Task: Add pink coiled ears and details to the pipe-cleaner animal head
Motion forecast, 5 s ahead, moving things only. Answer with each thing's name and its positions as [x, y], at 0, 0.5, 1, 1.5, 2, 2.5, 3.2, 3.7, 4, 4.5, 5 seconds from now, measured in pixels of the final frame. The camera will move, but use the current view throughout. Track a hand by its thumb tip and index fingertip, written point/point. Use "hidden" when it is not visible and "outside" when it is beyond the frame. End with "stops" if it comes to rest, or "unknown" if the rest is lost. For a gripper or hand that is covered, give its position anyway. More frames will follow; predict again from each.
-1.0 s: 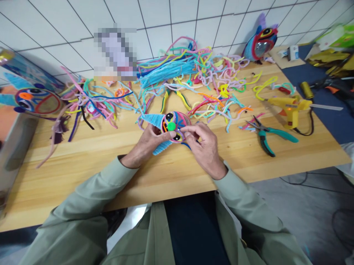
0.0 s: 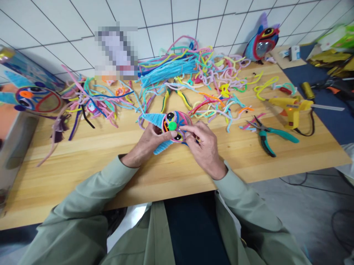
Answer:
pipe-cleaner animal head with green nose: [176, 127] [175, 126] [179, 127] [181, 127] [180, 127] [185, 125] stops
left hand: [182, 135]/[177, 122] [180, 133]/[178, 123] [180, 132]/[181, 121] [181, 133]/[185, 119] [182, 133]/[185, 119] [158, 124]/[159, 115] [189, 137]/[175, 125] [188, 140]/[175, 125] [186, 140]/[175, 125] stops
right hand: [188, 132]/[177, 130] [192, 131]/[183, 129] [188, 125]/[183, 114] [185, 127]/[180, 111] [185, 128]/[178, 113] [188, 123]/[185, 109] stops

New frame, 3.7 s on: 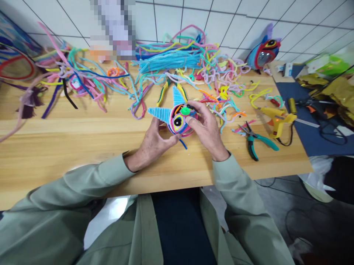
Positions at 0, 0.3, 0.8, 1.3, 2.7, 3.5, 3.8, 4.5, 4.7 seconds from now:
left hand: [183, 136]/[172, 118] [181, 135]/[172, 118] [180, 136]/[171, 119] [180, 136]/[171, 120] [183, 136]/[179, 118] stops
right hand: [184, 118]/[184, 104] [185, 118]/[185, 104] [185, 118]/[185, 104] [184, 118]/[184, 103] [184, 125]/[187, 119] [186, 124]/[186, 119] [185, 123]/[186, 118] [184, 125]/[186, 117] [184, 126]/[186, 117]

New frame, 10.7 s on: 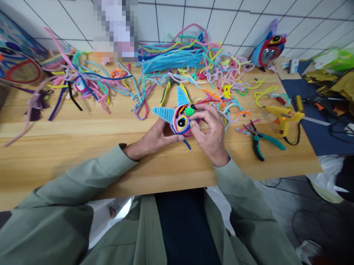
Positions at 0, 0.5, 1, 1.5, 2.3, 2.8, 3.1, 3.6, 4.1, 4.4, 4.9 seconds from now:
left hand: [185, 138]/[183, 119] [183, 135]/[182, 119] [181, 133]/[178, 116] [182, 130]/[178, 116] [178, 132]/[172, 125] [174, 132]/[173, 134] [174, 134]/[173, 136] [179, 134]/[176, 136] unknown
right hand: [190, 122]/[189, 120] [186, 125]/[189, 118] [186, 122]/[188, 115] [184, 127]/[187, 115] [186, 127]/[190, 110] [185, 126]/[189, 111] [185, 125]/[188, 111] [185, 127]/[187, 113] [187, 125]/[191, 111] [188, 126]/[191, 109] [250, 142]/[264, 133]

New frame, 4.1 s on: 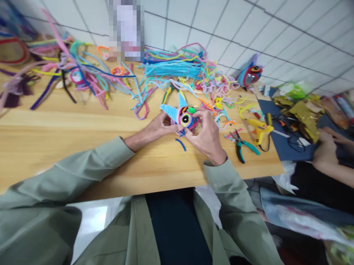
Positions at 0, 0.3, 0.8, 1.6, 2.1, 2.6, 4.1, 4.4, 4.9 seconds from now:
pipe-cleaner animal head with green nose: [187, 119] [187, 120] [183, 121] [201, 97] [209, 106] [210, 110] [215, 111] [212, 112] [202, 102]
teal-handled pliers: [241, 145] [241, 145] [240, 143] [257, 144] [230, 134] [227, 129] [224, 130] [222, 131] [222, 139]
right hand: [185, 128]/[191, 116] [187, 129]/[191, 114] [234, 147]/[244, 140] [250, 150]/[250, 139] [222, 137]/[237, 122] [219, 133]/[234, 116] [218, 132]/[225, 118] [217, 133]/[222, 119] [216, 144]/[225, 125]

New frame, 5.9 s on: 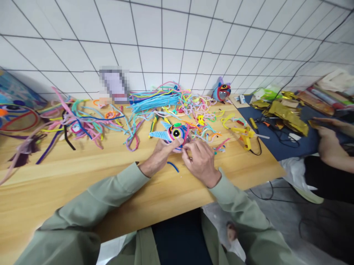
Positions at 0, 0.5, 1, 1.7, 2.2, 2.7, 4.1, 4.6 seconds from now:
pipe-cleaner animal head with green nose: [178, 136] [179, 136] [180, 135] [169, 140] [170, 143] [171, 143] [162, 119] [161, 119]
right hand: [184, 147]/[182, 150] [196, 145]/[193, 148] [194, 132]/[190, 126] [180, 140]/[179, 133] [177, 142]/[177, 137] [176, 145]/[176, 137] [170, 129]/[170, 116] unknown

